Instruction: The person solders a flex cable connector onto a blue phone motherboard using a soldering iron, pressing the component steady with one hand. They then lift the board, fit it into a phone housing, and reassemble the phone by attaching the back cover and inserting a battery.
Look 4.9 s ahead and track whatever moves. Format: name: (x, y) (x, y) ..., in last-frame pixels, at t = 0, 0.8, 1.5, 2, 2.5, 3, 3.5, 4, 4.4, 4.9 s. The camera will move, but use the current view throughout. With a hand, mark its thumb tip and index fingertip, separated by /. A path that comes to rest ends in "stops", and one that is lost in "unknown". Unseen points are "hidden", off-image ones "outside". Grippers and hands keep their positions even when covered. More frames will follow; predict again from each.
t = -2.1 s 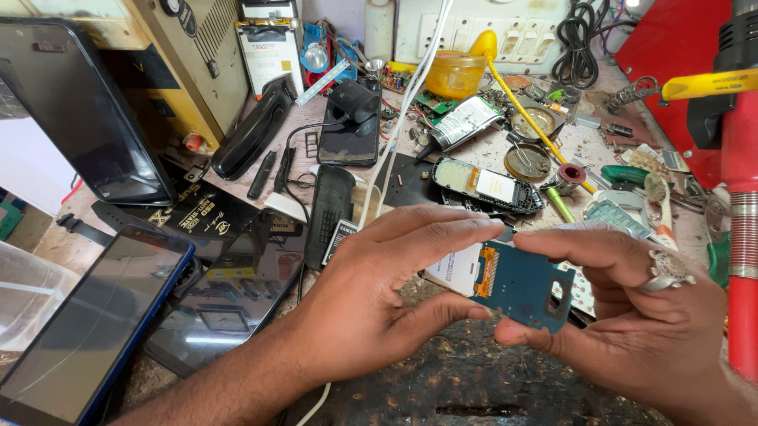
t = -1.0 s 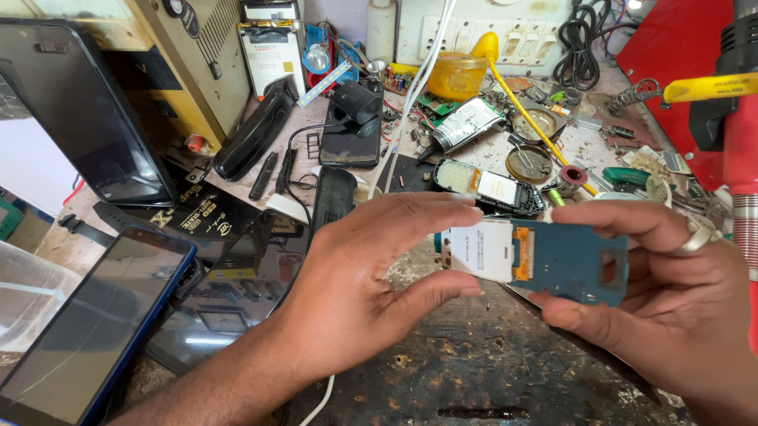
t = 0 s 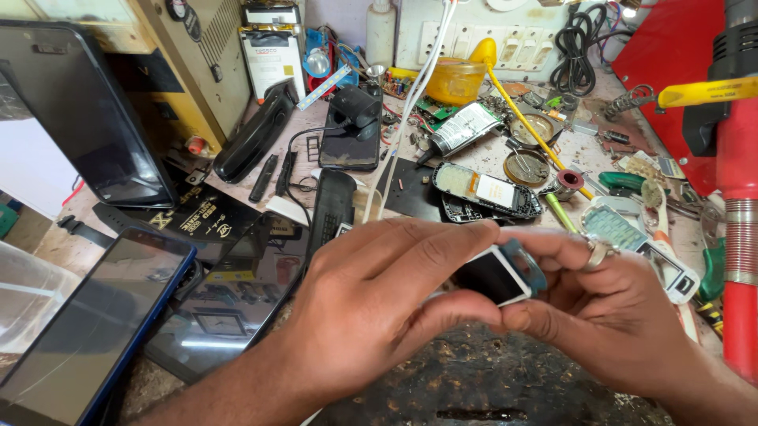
blue phone motherboard with attached screen: (474, 275) (463, 266) (474, 268) (470, 270) (505, 279) (507, 289) (510, 289) (470, 265) (465, 267) (458, 269)
left hand: (491, 321)/(482, 228) (468, 282)/(477, 255) (468, 278)/(484, 254) (486, 285)/(492, 243) (492, 291)/(495, 268) (495, 298)/(496, 277) (498, 302)/(501, 276) (465, 261)/(483, 244) (458, 258)/(475, 246) (448, 251)/(475, 246)
right hand: (516, 315)/(500, 242) (527, 284)/(511, 255) (529, 293)/(522, 268) (530, 291)/(524, 267) (535, 297)/(539, 270) (516, 297)/(532, 279) (523, 297)/(536, 279) (538, 247)/(522, 234) (522, 264)/(510, 232) (516, 270)/(500, 229)

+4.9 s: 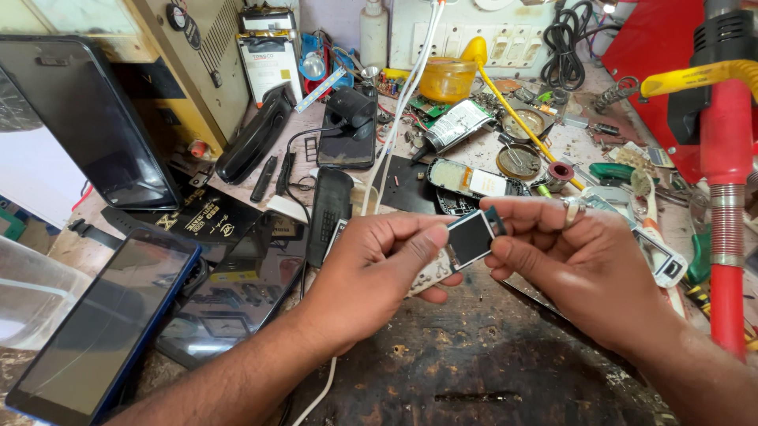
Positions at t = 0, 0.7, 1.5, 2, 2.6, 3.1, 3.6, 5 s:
blue phone motherboard with attached screen: (450, 248) (452, 245) (441, 279) (385, 207) (385, 178) (393, 189) (405, 187) outside
small white LCD with orange flex cable: (486, 182) (486, 182) (486, 182) (486, 182) (486, 182) (477, 184) hidden (485, 295)
left hand: (439, 230)/(465, 226) (449, 259)/(468, 215) (445, 296)/(474, 249) (381, 222)/(386, 189) (373, 190)/(375, 171) (384, 199)/(384, 164) (397, 199)/(391, 160) outside
right hand: (504, 248)/(489, 211) (511, 238)/(497, 197) (443, 131)/(464, 65) (545, 129)/(538, 121) (479, 205)/(480, 170) (467, 199)/(454, 167) (483, 196)/(464, 168) unknown

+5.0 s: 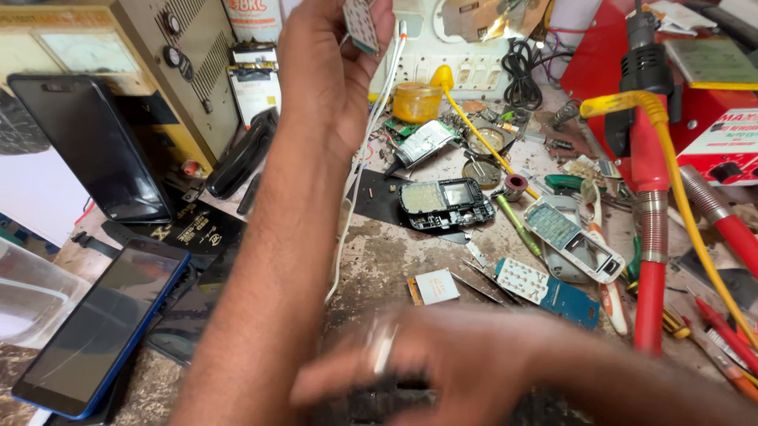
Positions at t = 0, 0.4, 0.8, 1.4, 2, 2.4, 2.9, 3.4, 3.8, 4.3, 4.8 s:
blue phone motherboard with attached screen: (361, 21) (392, 160) (394, 177) (398, 178) (400, 183) (405, 189) (408, 208) (411, 203) (385, 184) (396, 175) (396, 173)
black phone front housing with keypad: (441, 195) (441, 195) (441, 195) (441, 194) (430, 196) (422, 199) (422, 214) (428, 209) (405, 193) (421, 187) (424, 184)
left hand: outside (386, 186)/(373, 143) (390, 207)/(376, 157) (392, 206)/(381, 153) (393, 214)/(387, 152) (397, 218)/(390, 145) (399, 206)/(409, 183) (410, 211)/(429, 176) (384, 181)/(395, 152) (379, 168)/(396, 134) (384, 172)/(396, 126)

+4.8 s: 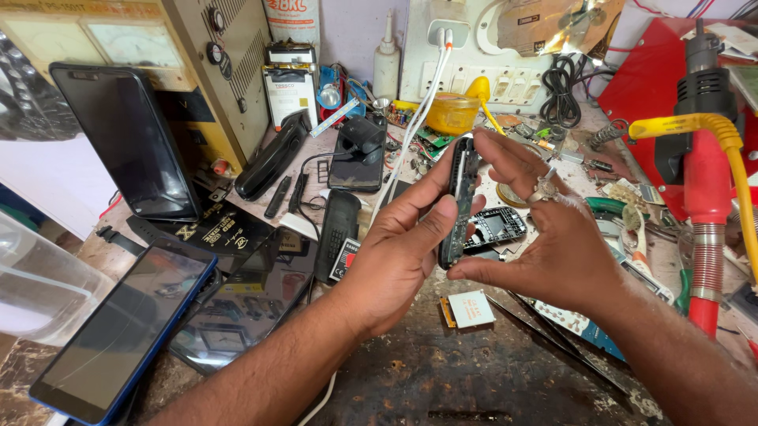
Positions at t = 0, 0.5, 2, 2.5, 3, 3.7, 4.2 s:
blue phone motherboard with attached screen: (461, 204) (461, 205) (458, 201) (455, 204) (463, 208) (454, 221) (459, 225)
black phone front housing with keypad: (456, 202) (458, 205) (458, 197) (455, 199) (466, 203) (454, 223) (458, 226)
left hand: (449, 203)/(460, 151) (458, 206)/(474, 168) (462, 210)/(473, 183) (464, 209)/(476, 186) (461, 218)/(456, 191) (470, 230)/(473, 195) (473, 228)/(485, 186)
right hand: (455, 276)/(479, 138) (453, 287)/(476, 150) (498, 210)/(492, 186) (496, 208)/(494, 184) (486, 221)/(482, 209) (502, 201)/(506, 196) (511, 198)/(508, 176)

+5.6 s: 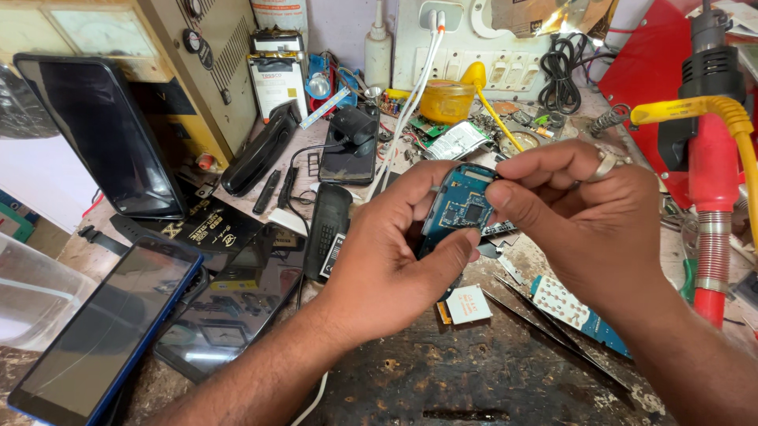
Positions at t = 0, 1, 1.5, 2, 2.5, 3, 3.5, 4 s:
blue phone motherboard with attached screen: (456, 221) (428, 213) (420, 215) (433, 216) (456, 223) (426, 212) (436, 210) (445, 199)
black phone front housing with keypad: (455, 224) (427, 215) (418, 217) (432, 218) (455, 225) (425, 214) (435, 212) (443, 201)
small silver metal shield plate: (510, 269) (510, 269) (510, 269) (513, 268) (512, 260) (499, 264) (500, 261) (483, 193)
left hand: (470, 239)/(475, 182) (443, 219)/(441, 174) (434, 213)/(430, 164) (452, 242)/(449, 154) (459, 249)/(482, 154) (434, 228)/(438, 163) (441, 229)/(446, 159) (444, 215)/(454, 146)
right hand: (503, 196)/(507, 173) (530, 185)/(543, 184) (518, 253)/(510, 235) (525, 264)/(518, 253) (516, 260)/(499, 241) (507, 261)/(503, 240) (497, 274)/(506, 246) (503, 192)/(494, 166)

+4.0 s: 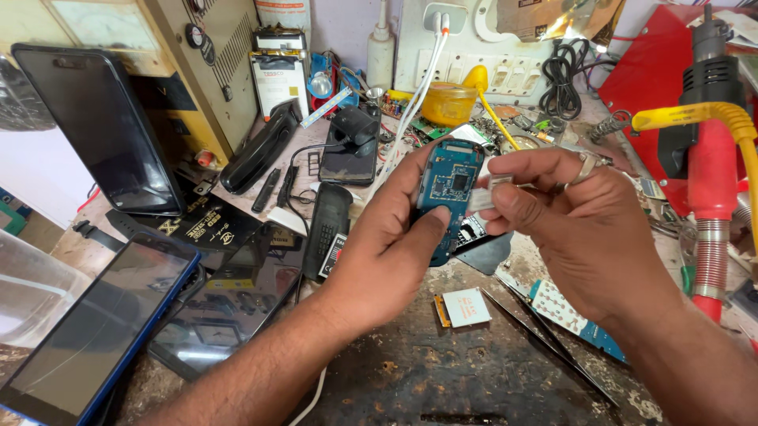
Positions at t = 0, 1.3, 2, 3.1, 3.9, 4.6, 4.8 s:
blue phone motherboard with attached screen: (445, 201) (459, 200) (458, 197) (458, 198) (463, 204) (449, 218) (450, 220)
black phone front housing with keypad: (444, 202) (456, 201) (456, 199) (456, 198) (460, 204) (449, 220) (450, 223)
small silver metal shield plate: (486, 195) (473, 192) (470, 196) (475, 194) (475, 189) (460, 191) (464, 199)
left hand: (444, 217)/(456, 148) (461, 218)/(468, 151) (463, 215)/(473, 152) (464, 213)/(481, 161) (459, 202)/(477, 162) (445, 199)/(459, 172) (450, 206)/(458, 176)
right hand: (504, 195)/(496, 168) (503, 197)/(500, 181) (493, 205)/(498, 186) (488, 216)/(498, 171) (482, 217)/(480, 175) (474, 218)/(459, 195) (468, 226)/(458, 206)

